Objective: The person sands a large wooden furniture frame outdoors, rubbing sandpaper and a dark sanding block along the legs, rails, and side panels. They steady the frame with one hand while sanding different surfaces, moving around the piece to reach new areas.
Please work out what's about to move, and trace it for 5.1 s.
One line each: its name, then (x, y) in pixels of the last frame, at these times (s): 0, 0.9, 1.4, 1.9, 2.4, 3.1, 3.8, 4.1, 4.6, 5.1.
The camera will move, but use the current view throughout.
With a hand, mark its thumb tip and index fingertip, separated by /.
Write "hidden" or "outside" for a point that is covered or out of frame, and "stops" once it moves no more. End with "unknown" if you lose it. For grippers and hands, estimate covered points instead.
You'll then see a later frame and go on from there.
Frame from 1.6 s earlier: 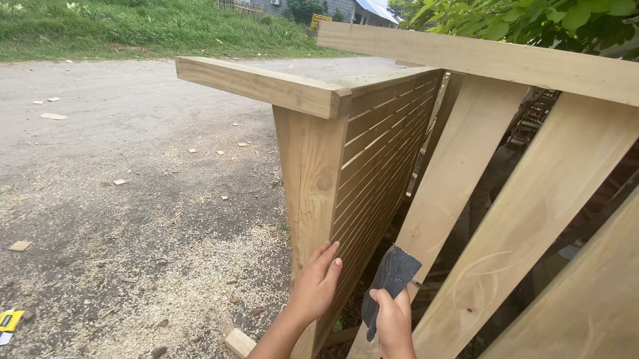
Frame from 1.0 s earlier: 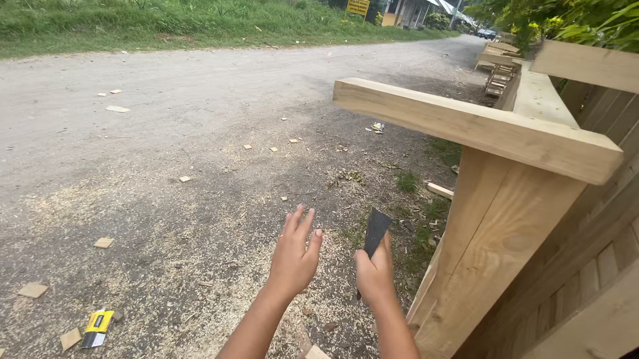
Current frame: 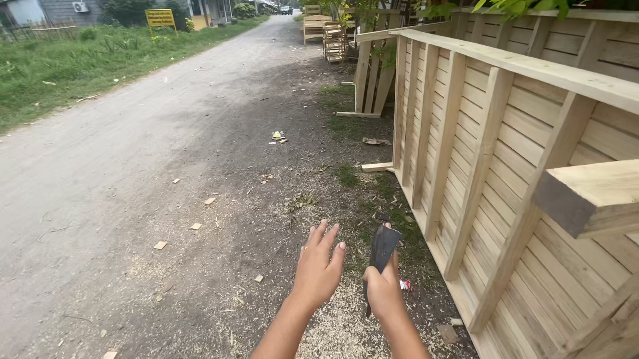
black sandpaper sheet with tan backing: (382, 253) (366, 171) (365, 132) (361, 124) (348, 96) (367, 89) (385, 85) (390, 87) (419, 90) (408, 97)
left hand: (343, 244)/(337, 225) (350, 161)/(349, 150) (347, 117)/(347, 111) (345, 107)/(345, 104) (341, 85)/(340, 82) (356, 81)/(360, 79) (385, 78)/(392, 77) (394, 81)/(401, 82) (418, 83)/(426, 84) (424, 76)/(442, 70)
right hand: (369, 273)/(390, 227) (353, 184)/(375, 163) (356, 136)/(365, 130) (353, 127)/(359, 124) (344, 97)/(348, 95) (363, 89)/(371, 88) (378, 85)/(390, 85) (385, 86)/(394, 87) (417, 88)/(422, 91) (405, 94)/(408, 100)

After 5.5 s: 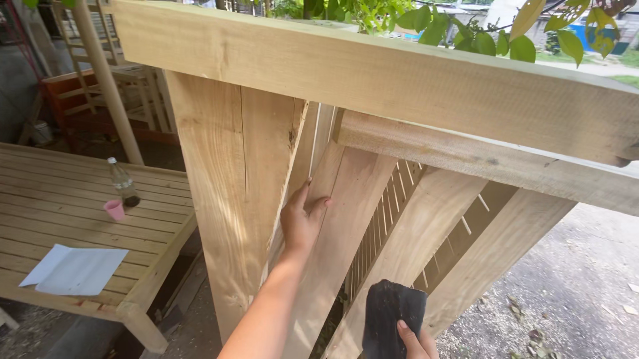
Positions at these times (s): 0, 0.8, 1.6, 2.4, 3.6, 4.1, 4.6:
black sandpaper sheet with tan backing: (391, 317) (331, 162) (311, 173) (309, 158) (347, 219) (339, 169) (357, 142)
left hand: (329, 200)/(307, 181) (299, 245)/(307, 224) (257, 172)/(226, 151) (260, 169)/(229, 145) (281, 172)/(276, 162) (270, 171)/(264, 157) (267, 172)/(264, 161)
right hand: (399, 319)/(398, 309) (331, 172)/(333, 135) (288, 174)/(274, 137) (290, 170)/(277, 134) (374, 206)/(373, 196) (361, 124)/(375, 117) (331, 150)/(376, 130)

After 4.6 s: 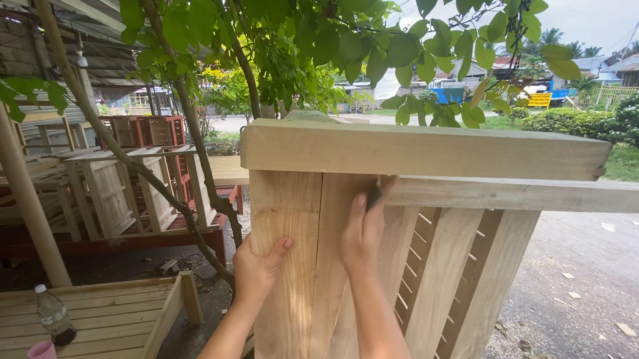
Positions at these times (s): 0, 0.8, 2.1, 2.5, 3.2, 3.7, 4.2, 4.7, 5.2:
black sandpaper sheet with tan backing: (373, 195) (368, 191) (385, 183) (367, 201) (355, 216) (356, 252) (357, 231) (354, 228) (352, 232)
left hand: (290, 240)/(277, 232) (303, 212)/(274, 195) (309, 207)/(279, 199) (308, 210)/(279, 198) (300, 209)/(240, 192) (342, 185)/(334, 175) (354, 169)/(348, 167) (335, 201)/(332, 205) (339, 177)/(336, 172)
right hand: (355, 206)/(384, 184) (362, 195)/(373, 176) (375, 181)/(375, 178) (366, 186)/(384, 160) (352, 209)/(373, 177) (363, 223)/(358, 221) (366, 205)/(356, 198) (367, 203)/(352, 210) (358, 202)/(351, 215)

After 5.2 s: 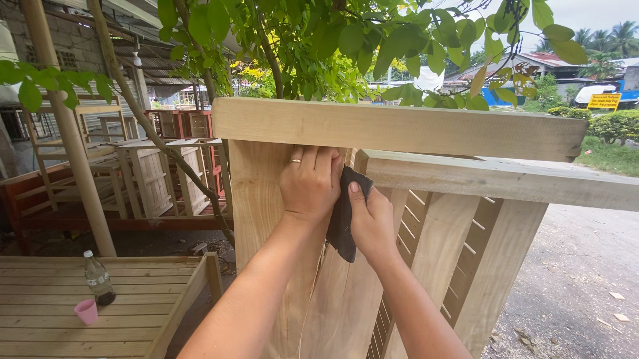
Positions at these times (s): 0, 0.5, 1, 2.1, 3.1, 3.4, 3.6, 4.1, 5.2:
left hand: (335, 158)/(332, 153) (340, 164)/(335, 161) (345, 159)/(335, 153) (347, 156)/(339, 161) (336, 173)/(327, 181) (331, 199)/(329, 175) (325, 215)/(328, 202) (331, 214)/(328, 180) (330, 209)/(323, 205)
right hand: (353, 184)/(348, 196) (354, 184)/(346, 190) (356, 186)/(343, 189) (356, 196)/(343, 189) (354, 200)/(342, 199) (356, 201)/(344, 200) (356, 199)/(344, 205) (378, 189)/(363, 190) (364, 197)/(355, 211)

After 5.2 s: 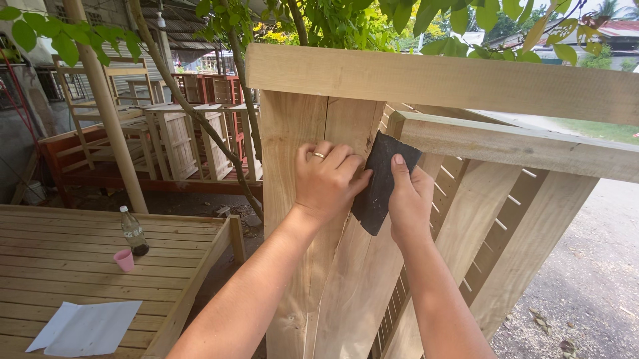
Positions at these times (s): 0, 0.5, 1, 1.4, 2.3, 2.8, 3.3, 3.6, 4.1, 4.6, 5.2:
black sandpaper sheet with tan backing: (382, 182) (391, 179) (361, 180) (338, 125) (394, 150) (358, 161) (350, 206) (360, 157) (330, 146) (326, 153) (331, 228)
left hand: (363, 167)/(356, 162) (314, 137)/(313, 138) (268, 158)/(276, 158) (277, 167)/(284, 194) (288, 150)/(310, 167) (284, 147)/(310, 162) (280, 150)/(308, 171) (279, 152)/(308, 168) (279, 153)/(315, 158) (268, 155)/(312, 148) (287, 159)/(312, 155)
right hand: (400, 157)/(388, 172) (414, 160)/(399, 161) (336, 193)/(321, 163) (331, 144)/(313, 116) (354, 169)/(359, 139) (326, 182)/(327, 147) (322, 221)/(321, 185) (328, 183)/(330, 149) (298, 174)/(300, 139) (300, 191)/(296, 152) (311, 238)/(304, 200)

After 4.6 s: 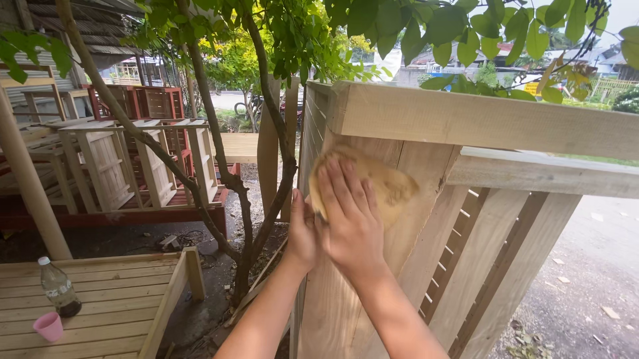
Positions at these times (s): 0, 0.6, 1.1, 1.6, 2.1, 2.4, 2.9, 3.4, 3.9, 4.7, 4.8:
black sandpaper sheet with tan backing: (361, 187) (364, 262) (359, 268) (359, 186) (374, 180) (358, 325) (380, 312) (374, 336) (392, 319) (377, 319) (381, 320)
left hand: (292, 192)/(331, 179) (305, 192)/(324, 185) (289, 191)/(321, 190) (269, 190)/(290, 198) (277, 216)/(297, 222) (276, 226)/(294, 232) (310, 243)/(312, 258) (310, 243)/(302, 248) (378, 293)/(374, 289) (368, 303)/(356, 305) (370, 299)/(361, 304)
right hand: (333, 228)/(330, 188) (341, 275)/(332, 236) (337, 294)/(322, 256) (326, 231)/(318, 196) (345, 222)/(331, 196) (346, 329)/(320, 306) (368, 320)/(348, 295) (380, 348)/(357, 320) (409, 307)/(393, 296) (391, 305)/(374, 299) (394, 308)/(377, 300)

